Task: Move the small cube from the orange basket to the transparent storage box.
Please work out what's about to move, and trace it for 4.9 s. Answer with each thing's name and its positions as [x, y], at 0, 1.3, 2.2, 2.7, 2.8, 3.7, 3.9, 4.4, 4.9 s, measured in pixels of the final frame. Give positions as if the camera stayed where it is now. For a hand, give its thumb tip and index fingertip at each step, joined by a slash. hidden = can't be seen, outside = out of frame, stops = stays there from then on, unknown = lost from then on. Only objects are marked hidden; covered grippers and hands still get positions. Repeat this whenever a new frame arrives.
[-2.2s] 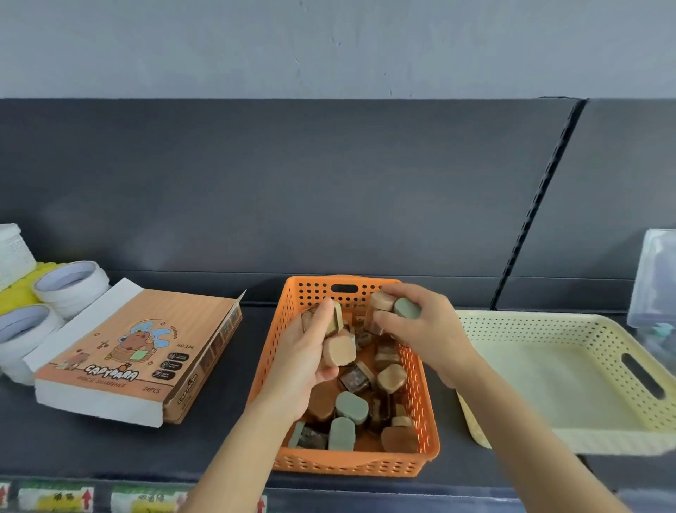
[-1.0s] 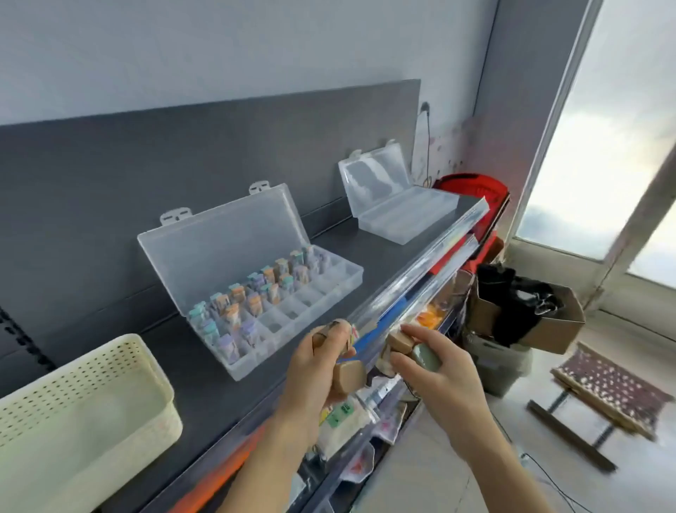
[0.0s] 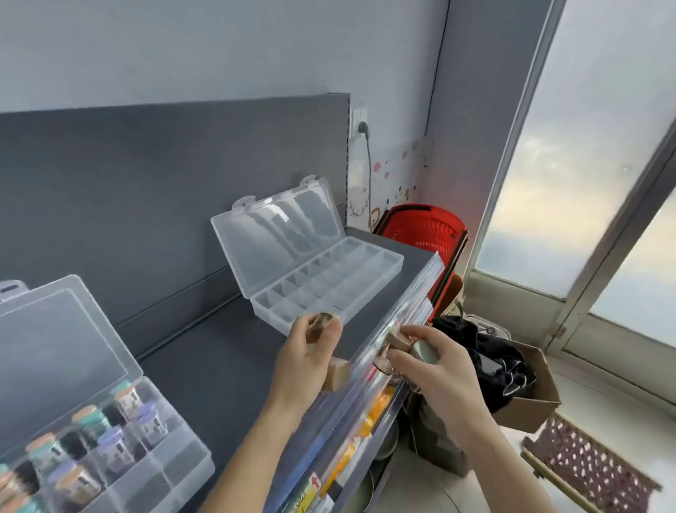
tan-capped small cube: [398, 340] [272, 277] [267, 301] stops
green-capped small cube: [425, 352] [290, 260] [276, 284] [291, 268] [286, 269] [294, 280] stops
khaki-capped small cube: [320, 326] [252, 284] [252, 285] [263, 275] [264, 274] [284, 261] [296, 248] [302, 273] [300, 278]
light brown small cube: [336, 373] [276, 312] [275, 310] [285, 303] [286, 302] [302, 284] [300, 277] [294, 262] [292, 264]
left hand: [334, 317]/[334, 317] [253, 277]/[246, 282] [252, 282]/[255, 286] [265, 274]/[266, 276] [267, 272]/[268, 276] [296, 251]/[283, 251] [289, 246]/[281, 251] [292, 247]/[292, 258] [288, 252]/[284, 253]
right hand: [389, 357]/[396, 332] [274, 273]/[269, 262] [276, 298]/[261, 294] [291, 269]/[281, 273] [285, 275]/[270, 266] [285, 251]/[276, 256] [296, 245]/[286, 236] [304, 280]/[288, 268] [301, 258]/[285, 249]

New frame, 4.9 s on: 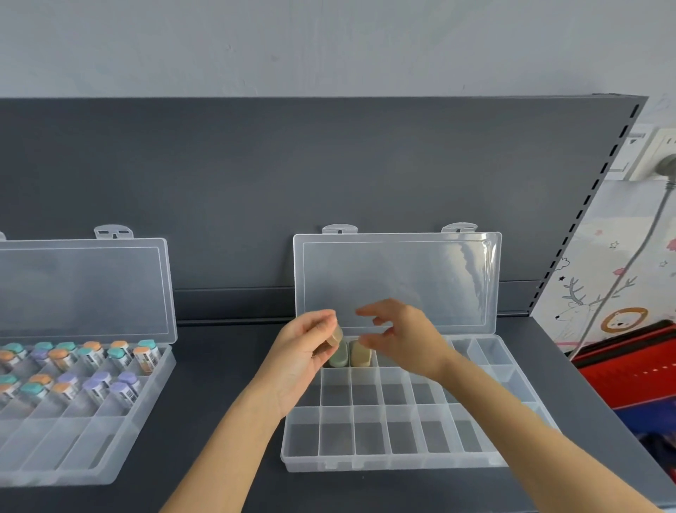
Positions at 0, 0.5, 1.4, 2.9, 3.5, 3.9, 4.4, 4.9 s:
light brown small cube: [334, 336] [370, 315] [397, 352] hidden hidden hidden hidden hidden
left hand: [333, 319]/[340, 315] [367, 320]/[359, 299] [343, 368]/[333, 327] outside outside outside outside outside
right hand: [358, 334]/[354, 308] [370, 324]/[380, 311] [395, 356]/[392, 355] outside outside outside outside outside

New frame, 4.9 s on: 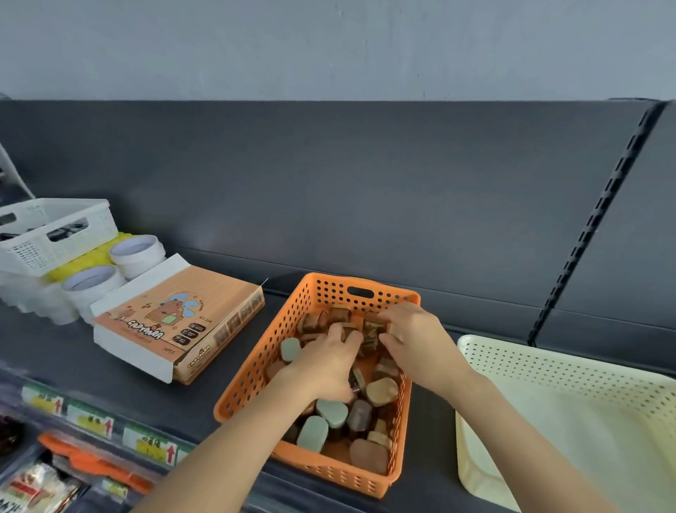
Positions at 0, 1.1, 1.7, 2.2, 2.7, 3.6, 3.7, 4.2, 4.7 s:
olive-capped small cube: hidden [292, 329] [251, 318] [248, 314] [268, 313] [463, 387] [535, 419] outside hidden
green-capped small cube: hidden hidden [227, 318] [226, 314] [245, 314] [435, 370] [501, 394] outside hidden
brown small cube: hidden [295, 395] [275, 372] [280, 362] [312, 317] [537, 407] [626, 455] hidden hidden
brown small cube: hidden hidden hidden hidden [320, 355] [522, 459] outside hidden hidden
left hand: [347, 393]/[358, 339] [303, 350]/[301, 314] [271, 337]/[252, 301] [267, 333]/[253, 296] [286, 335]/[271, 296] [472, 425]/[478, 371] [542, 462]/[557, 406] outside unknown
right hand: [383, 326]/[374, 313] [310, 363]/[307, 345] [274, 380]/[296, 362] [279, 371]/[293, 357] [321, 320]/[327, 316] [549, 414]/[545, 400] [640, 467]/[632, 450] unknown

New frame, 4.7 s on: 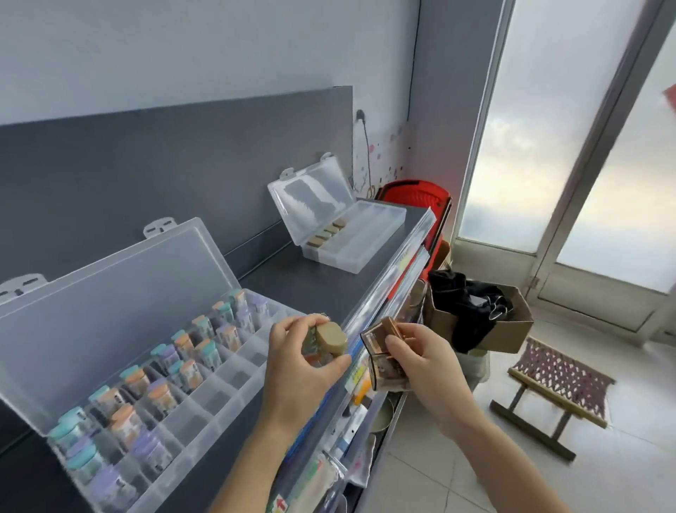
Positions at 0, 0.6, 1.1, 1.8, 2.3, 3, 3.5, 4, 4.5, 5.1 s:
olive-capped small cube: [331, 338] [370, 235] [380, 208] [351, 196] [351, 195] [354, 196] [352, 196] [355, 195] [361, 194] [366, 197]
green-capped small cube: [311, 343] [358, 238] [369, 214] [344, 202] [343, 202] [349, 204] [346, 204] [349, 203] [355, 201] [345, 204]
brown small cube: [380, 336] [405, 235] [403, 206] [362, 191] [356, 204] stops
brown small cube: [388, 372] [411, 256] [414, 221] [371, 203] [369, 214] [367, 196] [362, 202] hidden hidden [364, 203]
left hand: [349, 358]/[333, 321] [383, 248]/[370, 225] [388, 220]/[375, 203] [359, 206]/[346, 194] [356, 206]/[343, 195] [360, 206]/[347, 195] [358, 207]/[344, 195] [361, 207]/[346, 194] [367, 204]/[351, 193] [347, 207]/[339, 200]
right hand: [390, 338]/[383, 330] [409, 234]/[410, 235] [407, 204]/[404, 205] [364, 191]/[364, 193] [354, 205]/[352, 205] [355, 188]/[363, 197] [357, 202]/[355, 200] [353, 193]/[348, 193] [357, 193]/[354, 192] [364, 196]/[365, 200]

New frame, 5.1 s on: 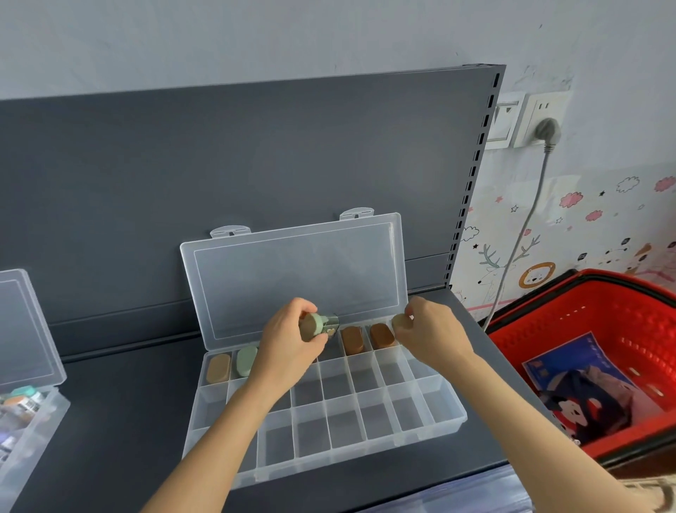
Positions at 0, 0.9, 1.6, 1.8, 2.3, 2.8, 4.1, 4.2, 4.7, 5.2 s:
green-capped small cube: [318, 326] [333, 340] stops
left hand: [323, 332]/[316, 311] [352, 347]/[325, 308] [198, 430]/[158, 370] outside/[18, 455] outside unknown
right hand: [404, 316]/[408, 322] [397, 319]/[398, 301] [225, 412]/[227, 361] [112, 477]/[122, 402] outside unknown

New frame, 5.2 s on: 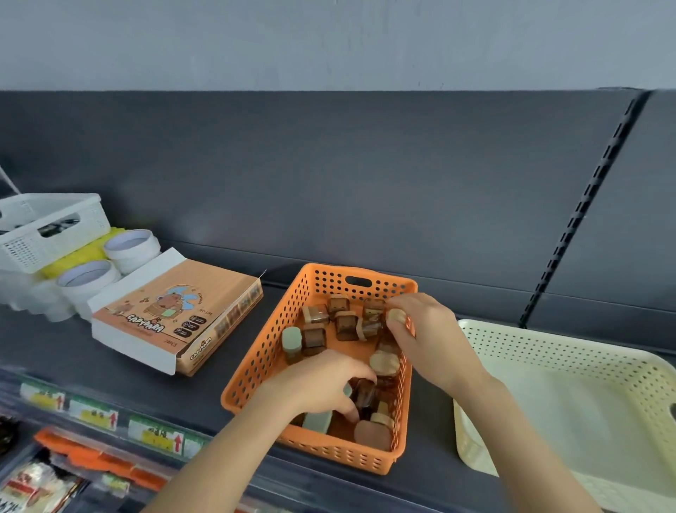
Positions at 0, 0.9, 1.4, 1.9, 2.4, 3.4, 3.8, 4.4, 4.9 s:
amber translucent small cube: [364, 393] [263, 300] [260, 299] [256, 299] [264, 300] [491, 353] outside outside outside
green-capped small cube: [346, 390] [242, 316] [240, 316] [238, 316] [244, 316] hidden hidden hidden hidden
green-capped small cube: [292, 342] [292, 342] [289, 347] [293, 346] [321, 309] [569, 375] outside hidden hidden
dark brown small cube: [314, 338] [309, 337] [315, 338] [321, 340] [328, 341] [561, 421] outside hidden outside
left hand: [357, 412]/[381, 369] [272, 311]/[261, 279] [269, 312]/[257, 276] [267, 312]/[255, 276] [275, 313]/[264, 277] [492, 376]/[500, 325] outside outside outside
right hand: [392, 313]/[383, 296] [288, 354]/[299, 334] [281, 372]/[292, 334] [285, 366]/[289, 335] [302, 321]/[312, 309] [549, 368]/[553, 374] outside outside unknown

